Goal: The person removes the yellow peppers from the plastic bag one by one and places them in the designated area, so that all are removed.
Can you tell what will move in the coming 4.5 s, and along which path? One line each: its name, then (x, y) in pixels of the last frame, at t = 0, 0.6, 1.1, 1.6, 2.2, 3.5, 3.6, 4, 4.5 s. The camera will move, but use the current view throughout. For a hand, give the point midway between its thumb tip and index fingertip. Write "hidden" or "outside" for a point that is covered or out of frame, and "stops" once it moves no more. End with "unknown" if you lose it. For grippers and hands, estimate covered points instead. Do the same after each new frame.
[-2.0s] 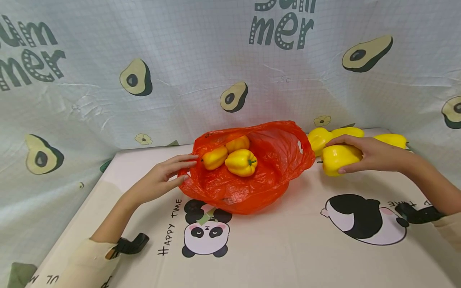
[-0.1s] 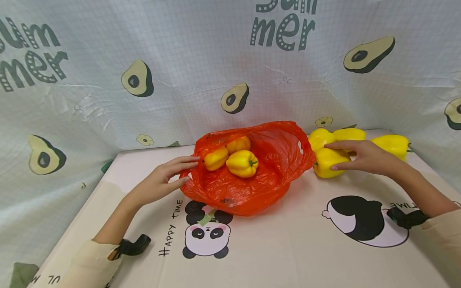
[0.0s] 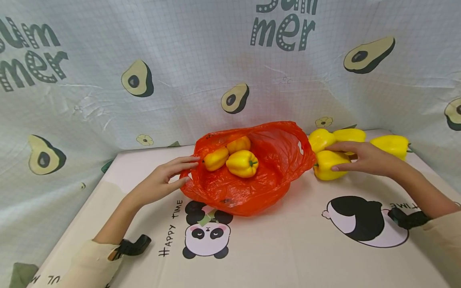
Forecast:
right hand: (326, 160) (328, 149) (306, 146) (283, 158) (251, 159) (218, 158) (216, 158) (210, 156) (208, 157)

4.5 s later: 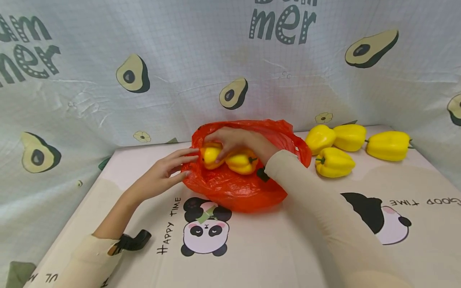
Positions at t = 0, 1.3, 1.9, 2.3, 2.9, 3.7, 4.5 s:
yellow bell pepper: (213, 156) (218, 150) (222, 143) (227, 139) (242, 136) (261, 138) (291, 139)
right hand: (206, 154) (210, 155) (213, 147) (219, 143) (232, 142) (251, 143) (281, 143)

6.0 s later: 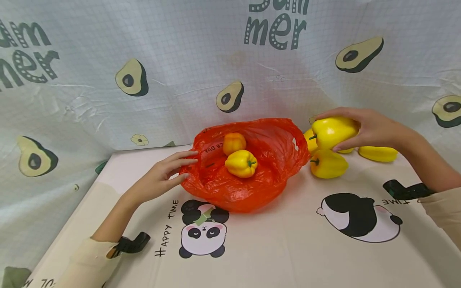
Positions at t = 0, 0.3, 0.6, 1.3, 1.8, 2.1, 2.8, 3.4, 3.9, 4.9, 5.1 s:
yellow bell pepper: (334, 133) (341, 134) (347, 135) (367, 144) (370, 158) (369, 158) (359, 156) (358, 159) (352, 155) stops
right hand: (322, 135) (329, 136) (335, 137) (356, 145) (358, 157) (357, 157) (348, 155) (351, 159) (350, 155) (328, 153) (316, 153)

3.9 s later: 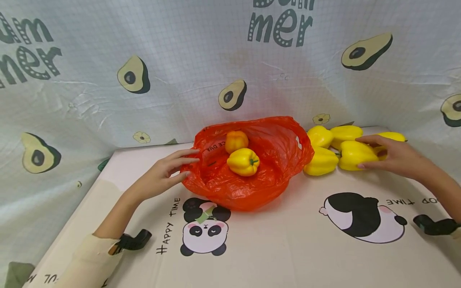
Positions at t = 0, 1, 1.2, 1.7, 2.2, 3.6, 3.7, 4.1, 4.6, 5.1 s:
right hand: (354, 155) (333, 153) (320, 153) (286, 150) (260, 150) (234, 165) (236, 165) (233, 166) (234, 169) (234, 161)

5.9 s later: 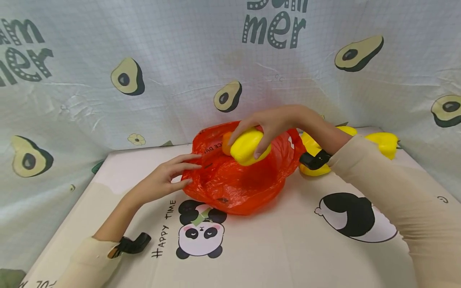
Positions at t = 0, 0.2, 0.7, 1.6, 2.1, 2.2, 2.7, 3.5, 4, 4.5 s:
yellow bell pepper: (250, 148) (255, 145) (265, 146) (296, 151) (322, 155) (327, 155) (342, 159) (358, 162) (361, 162) (368, 163)
right hand: (239, 152) (244, 149) (254, 149) (286, 156) (312, 159) (317, 159) (331, 163) (347, 164) (352, 164) (356, 165)

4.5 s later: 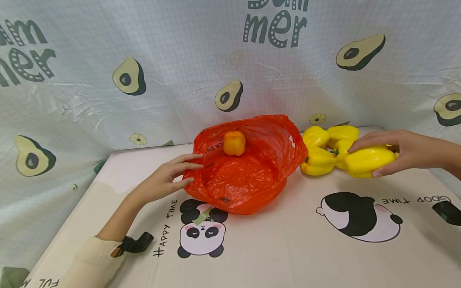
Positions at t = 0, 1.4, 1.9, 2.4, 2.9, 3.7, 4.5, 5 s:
yellow bell pepper: (370, 162) (399, 159) (400, 160) (389, 158) (391, 158) (390, 157) (386, 166) (386, 166)
right hand: (358, 164) (384, 159) (386, 159) (376, 157) (379, 156) (382, 150) (316, 154) (279, 160)

